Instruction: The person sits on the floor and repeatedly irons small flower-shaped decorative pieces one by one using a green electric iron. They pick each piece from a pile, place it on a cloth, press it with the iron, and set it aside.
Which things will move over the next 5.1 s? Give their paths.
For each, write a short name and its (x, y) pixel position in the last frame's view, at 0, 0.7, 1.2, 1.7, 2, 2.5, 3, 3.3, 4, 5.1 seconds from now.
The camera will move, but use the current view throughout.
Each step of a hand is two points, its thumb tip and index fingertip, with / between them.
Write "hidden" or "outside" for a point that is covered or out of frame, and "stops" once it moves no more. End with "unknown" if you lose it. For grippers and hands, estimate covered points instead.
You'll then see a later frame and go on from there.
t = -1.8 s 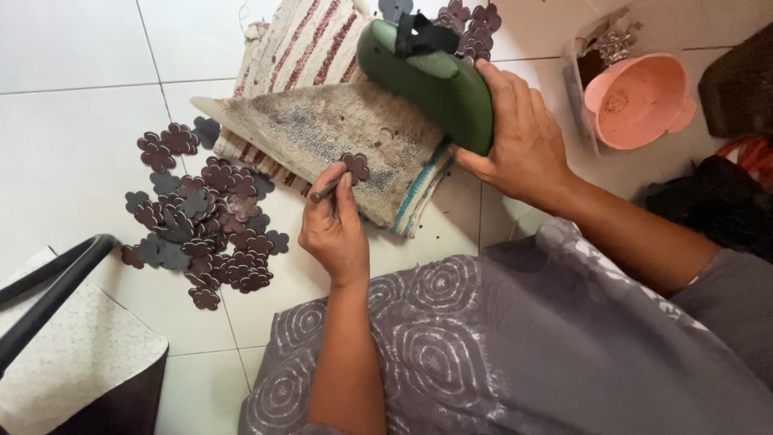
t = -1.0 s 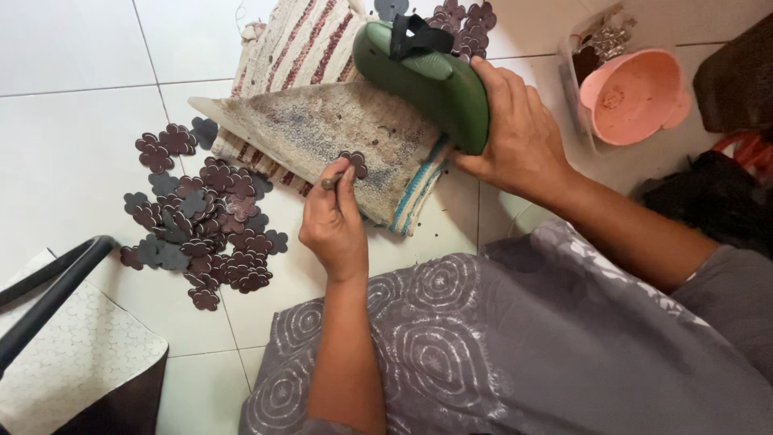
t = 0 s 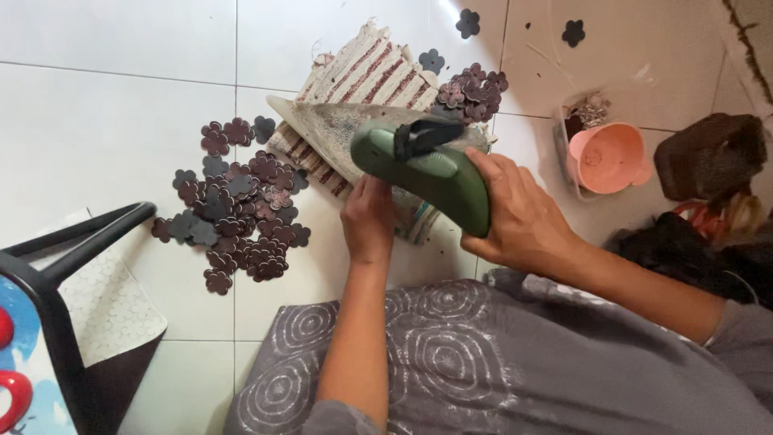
green plastic shoe last with black strap: (425, 175) (668, 145) (529, 134) (424, 127) (415, 134) (421, 130) (421, 130) (421, 130) (421, 130) (409, 132)
thin metal hole punch: hidden (397, 167) (397, 168) (381, 177) (382, 204) (376, 196) (347, 291) (333, 269) (331, 259) (341, 215)
brown leather flower cutout: (403, 173) (403, 173) (403, 173) (403, 173) (403, 173) (449, 196) (493, 88) hidden hidden hidden
brown leather flower cutout: hidden hidden hidden hidden hidden hidden hidden hidden (264, 167) (390, 185)
left hand: (385, 180)/(384, 168) (395, 175)/(393, 158) (395, 175)/(392, 163) (385, 176)/(383, 164) (399, 194)/(395, 180) (375, 194)/(371, 172) (344, 289)/(344, 271) (328, 270)/(327, 253) (325, 258)/(325, 244) (351, 215)/(342, 198)
right hand: (475, 235)/(479, 150) (519, 265)/(544, 154) (506, 266)/(504, 204) (452, 205)/(463, 114) (433, 202)/(445, 133) (460, 202)/(455, 175) (504, 98)/(526, 54) (391, 176)/(384, 165) (269, 182)/(248, 165) (419, 189)/(443, 109)

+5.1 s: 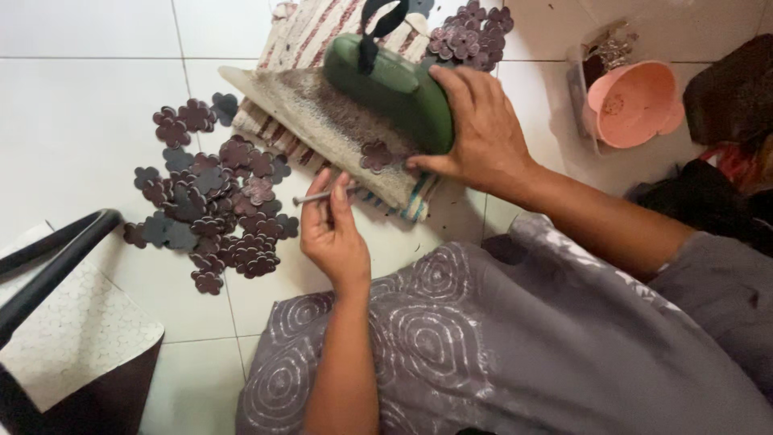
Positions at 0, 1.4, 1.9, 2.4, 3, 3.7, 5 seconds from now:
green plastic shoe last with black strap: (393, 93) (442, 81) (682, 68) (499, 99) (524, 92) (396, 94) (421, 100)
thin metal hole punch: (326, 195) (368, 160) (384, 146) (389, 135) (392, 132) (345, 160) (343, 257)
brown leather flower cutout: (376, 155) (376, 155) (376, 155) (376, 155) (376, 155) (376, 155) (491, 25)
left hand: (337, 193)/(326, 175) (375, 160)/(371, 145) (383, 154)/(380, 138) (384, 150)/(379, 134) (388, 146)/(378, 126) (361, 158)/(359, 147) (346, 260)/(342, 236)
right hand: (411, 158)/(431, 61) (471, 163)/(483, 60) (490, 229)/(515, 111) (507, 228)/(513, 118) (537, 232)/(591, 101) (445, 159)/(433, 60) (499, 48)/outside

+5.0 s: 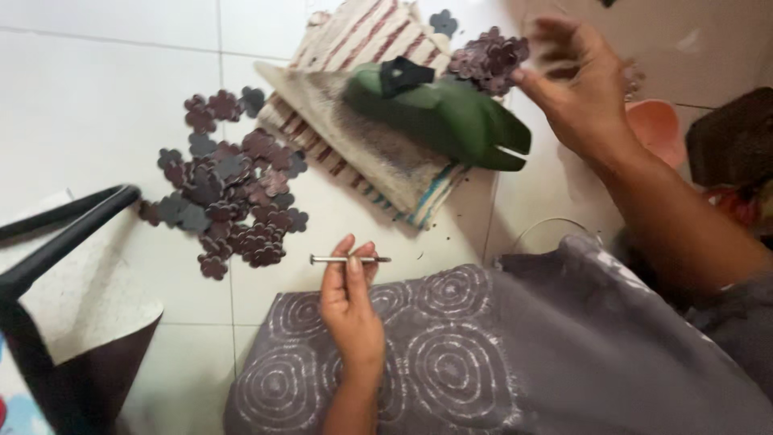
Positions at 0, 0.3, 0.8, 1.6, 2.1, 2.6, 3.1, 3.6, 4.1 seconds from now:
green plastic shoe last with black strap: (441, 115) (441, 115) (441, 115) (441, 115) (424, 108) (435, 106) (433, 107) (437, 110) (698, 135)
thin metal hole punch: (349, 259) (321, 252) (298, 249) (322, 229) (358, 185) (364, 181) (366, 181) (391, 175) (405, 164)
left hand: (351, 261)/(349, 238) (324, 251)/(321, 233) (305, 247)/(298, 232) (327, 229)/(321, 213) (370, 186)/(365, 169) (376, 179)/(372, 164) (377, 179)/(375, 166) (396, 178)/(395, 165) (400, 174)/(399, 158)
right hand: (518, 75)/(538, 30) (341, 209)/(323, 188) (268, 202)/(248, 189) (426, 201)/(403, 182) (445, 164)/(468, 74) (453, 166)/(484, 81) (452, 168)/(484, 85) (468, 175)/(483, 84) (515, 238)/(537, 149)

